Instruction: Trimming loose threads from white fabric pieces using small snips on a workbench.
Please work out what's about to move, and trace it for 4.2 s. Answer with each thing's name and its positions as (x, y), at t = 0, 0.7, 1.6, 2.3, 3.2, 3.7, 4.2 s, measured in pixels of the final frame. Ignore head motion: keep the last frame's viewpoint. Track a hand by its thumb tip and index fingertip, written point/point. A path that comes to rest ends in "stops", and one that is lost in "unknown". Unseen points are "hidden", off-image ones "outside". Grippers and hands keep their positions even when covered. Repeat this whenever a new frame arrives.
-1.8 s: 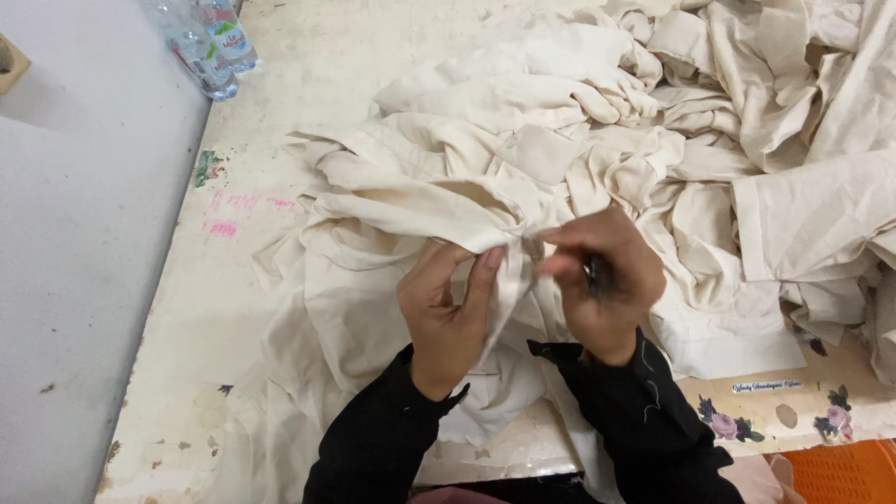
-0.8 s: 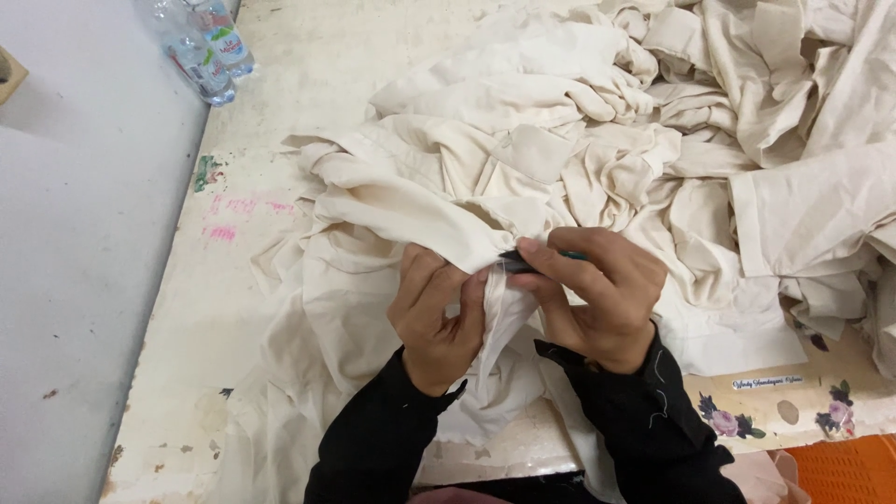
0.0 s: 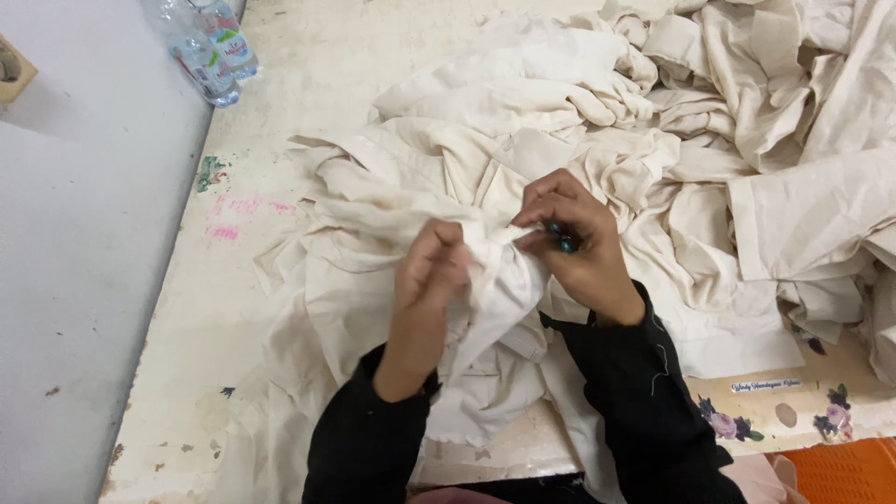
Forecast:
black thread snips with teal handle: (563, 237) (573, 247) (574, 272) (536, 278) (559, 288) (529, 279) (511, 273)
left hand: (460, 257)/(462, 254) (487, 263)/(511, 269) (509, 273)/(510, 264) (501, 286)/(503, 282) (504, 273)/(498, 279) (477, 268)/(484, 280) (478, 268)/(476, 284)
right hand: (513, 233)/(513, 224) (520, 224)/(516, 204) (525, 243)/(520, 256) (518, 284)/(511, 265) (522, 245)/(518, 261) (509, 293)/(521, 253) (504, 274)/(505, 258)

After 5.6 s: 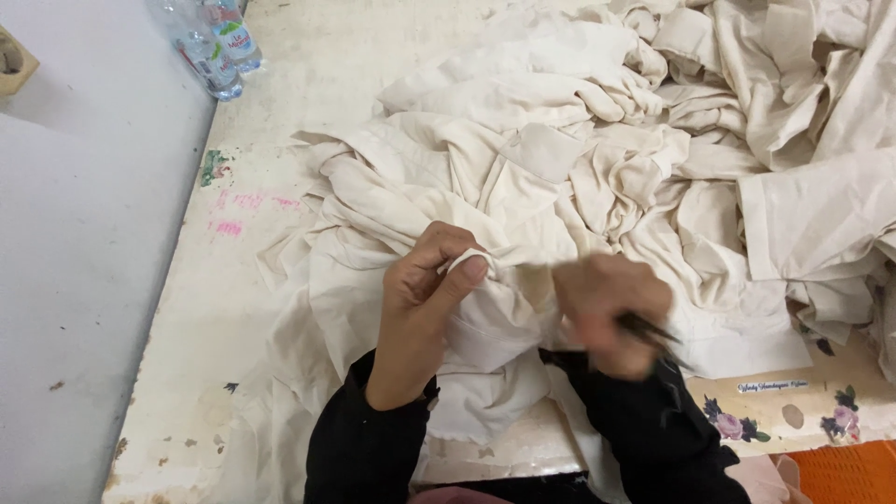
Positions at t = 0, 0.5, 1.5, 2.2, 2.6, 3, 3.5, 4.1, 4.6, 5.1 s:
black thread snips with teal handle: (644, 330) (525, 278) (540, 264) (571, 297) (552, 340) (550, 271) (534, 314) (525, 235) (578, 240) (531, 275)
off-white shirt: (445, 266) (446, 268) (445, 267) (452, 265) (438, 265) (442, 263) (438, 263) (427, 275) (442, 273) (436, 256)
left hand: (482, 257)/(489, 271) (470, 250)/(479, 272) (484, 256)/(482, 279) (445, 241)/(448, 256) (391, 213)/(431, 193) (391, 218)/(431, 182) (406, 227)/(455, 197) (363, 198)/(387, 196) (372, 187)/(374, 224) (327, 208)/(351, 221)
right hand: (534, 314)/(540, 300) (505, 281)/(505, 269) (525, 272)/(537, 243) (517, 338)/(552, 265) (509, 349)/(515, 331) (494, 245)/(500, 232) (467, 328)/(471, 274) (493, 221)/(476, 259) (593, 206)/(531, 269) (484, 287)/(482, 287)

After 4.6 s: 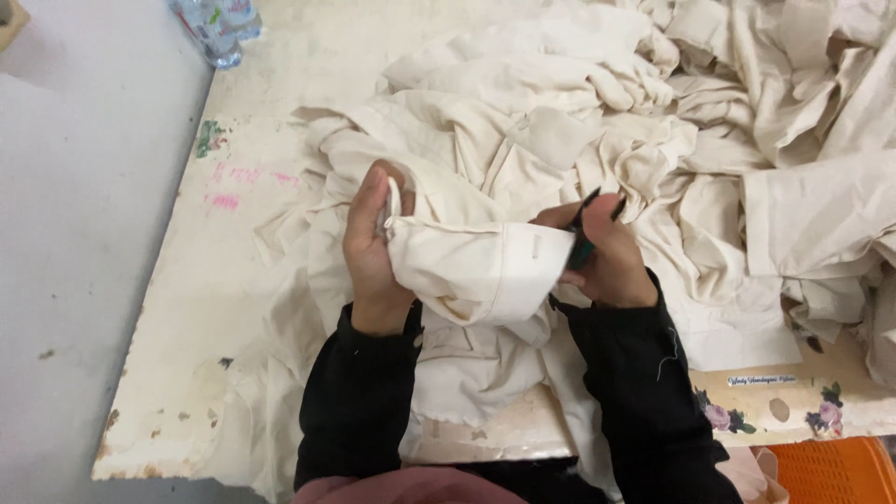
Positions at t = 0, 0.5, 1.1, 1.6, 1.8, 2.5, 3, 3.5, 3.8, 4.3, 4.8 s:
black thread snips with teal handle: (588, 231) (539, 265) (572, 199) (605, 208) (568, 230) (549, 253) (633, 192) (693, 195) (601, 175) (678, 163) (557, 253)
off-white shirt: (448, 259) (442, 241) (441, 249) (449, 237) (456, 214) (458, 222) (458, 239) (487, 243) (484, 242) (496, 249) (482, 302)
left hand: (380, 167)/(381, 206) (331, 187)/(356, 202) (348, 185)/(368, 198) (372, 174)/(383, 212) (385, 172)/(395, 203) (499, 212)/(484, 249) (526, 237)/(510, 211) (563, 314)/(548, 201) (446, 191)/(445, 147) (518, 275)/(485, 196) (449, 464)/(407, 332)
right hand: (606, 197)/(538, 259) (490, 274)/(487, 275) (526, 174)/(527, 169) (558, 231)/(541, 196) (529, 285)/(515, 238) (514, 219)/(511, 223) (570, 186)/(590, 201) (630, 204)/(618, 153) (574, 156)/(579, 129) (633, 143)/(607, 138) (509, 316)/(486, 220)

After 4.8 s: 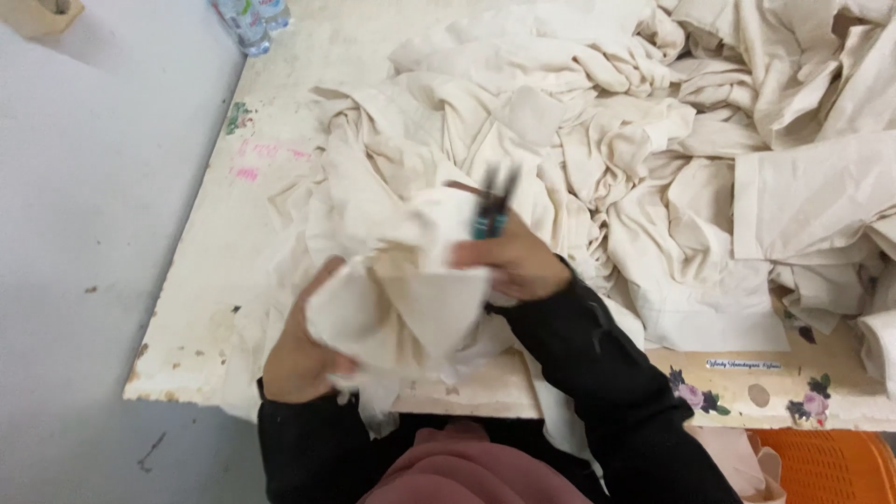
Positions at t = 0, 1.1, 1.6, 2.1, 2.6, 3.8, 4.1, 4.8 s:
black thread snips with teal handle: (493, 206) (386, 298) (381, 305) (389, 315) (398, 316) (618, 125) (680, 113) (721, 109)
off-white shirt: (420, 245) (416, 243) (410, 241) (407, 241) (405, 249) (398, 241) (413, 240) (403, 249)
left hand: (375, 376)/(354, 267) (357, 333)/(353, 316) (361, 320)/(341, 314) (340, 334)/(308, 351) (347, 340)/(349, 334) (283, 311)/(253, 310) (330, 266)/(255, 250) (239, 282)/(204, 286)
right hand: (441, 257)/(435, 176) (349, 307)/(357, 293) (350, 312)/(353, 300) (356, 333)/(350, 319) (357, 343)/(356, 334) (574, 131)/(585, 117) (622, 116)/(647, 114) (661, 93)/(718, 56)

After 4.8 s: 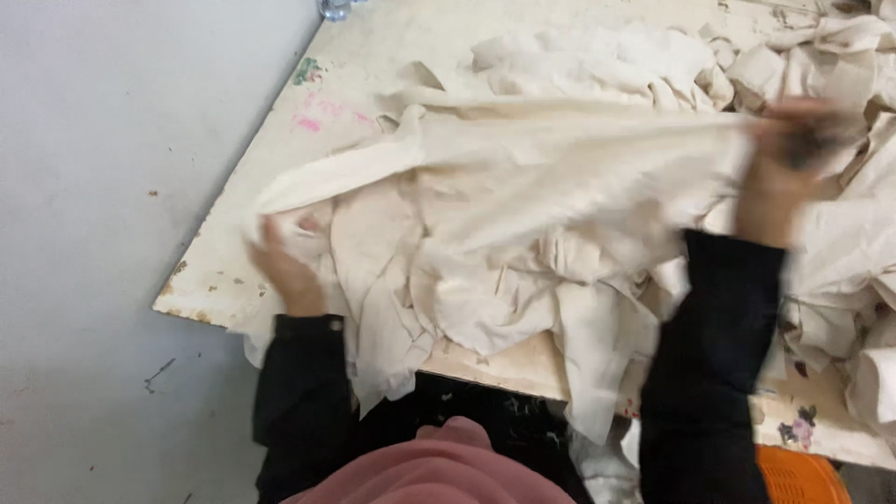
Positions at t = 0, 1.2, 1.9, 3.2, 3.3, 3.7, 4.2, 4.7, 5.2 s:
black thread snips with teal handle: (804, 146) (649, 151) (594, 337) (613, 407) (597, 366) (570, 360) (596, 378) (616, 351) (567, 353)
off-white shirt: (483, 217) (494, 251) (471, 229) (472, 255) stops
left hand: (298, 223)/(270, 218) (445, 216)/(459, 215) (516, 314)/(491, 280) (503, 394)/(499, 361) (503, 392)/(500, 359) (506, 394)/(500, 358) (502, 388)/(501, 369) (486, 384)/(497, 371) (488, 383)/(496, 368)
right hand: (749, 125)/(816, 99) (609, 144)/(612, 130) (582, 329)/(568, 308) (569, 405)/(564, 401) (572, 413)/(585, 349) (552, 364)/(564, 345) (570, 380)/(585, 361) (581, 338)/(575, 350) (552, 352)/(558, 340)

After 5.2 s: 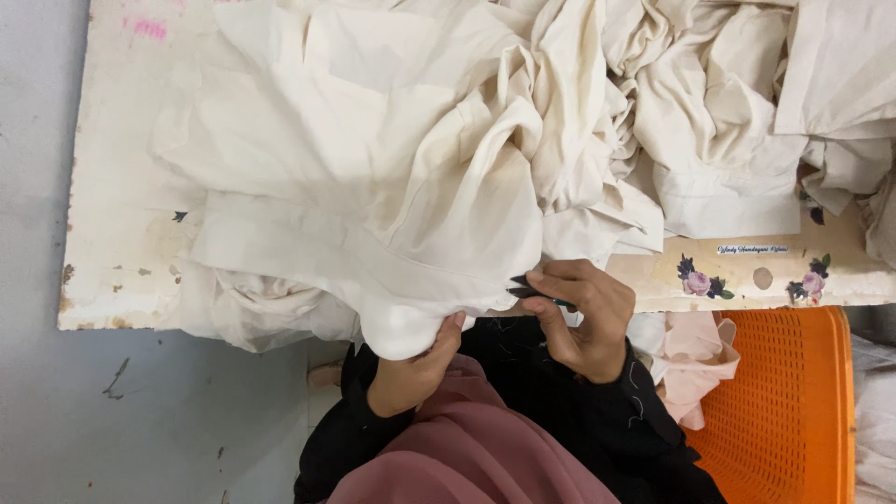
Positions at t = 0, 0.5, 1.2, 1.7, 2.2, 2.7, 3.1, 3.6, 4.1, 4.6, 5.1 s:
black thread snips with teal handle: (538, 291) (531, 292) (609, 252) (535, 295) (541, 284) (499, 292) (490, 299) (475, 306) (450, 313) (508, 312) (564, 310)
off-white shirt: (406, 171) (404, 171) (395, 180) (399, 192) (401, 194) (402, 182) (402, 185) stops
left hand: (458, 321)/(462, 308) (462, 324)/(463, 305) (382, 275)/(361, 242) (445, 323)/(445, 302) (435, 328)/(432, 293) (437, 328)/(429, 296) (441, 330)/(434, 298) (454, 335)/(452, 322) (449, 333)/(448, 320) (393, 334)/(436, 303) (398, 325)/(410, 276)
right hand: (518, 294)/(524, 276) (527, 291)/(524, 280) (584, 222)/(597, 191) (485, 283)/(503, 249) (513, 323)/(523, 256) (484, 302)/(497, 278) (481, 305)/(489, 290) (463, 322)/(476, 297) (440, 320)/(445, 310) (504, 383)/(507, 372) (487, 308)/(479, 327)

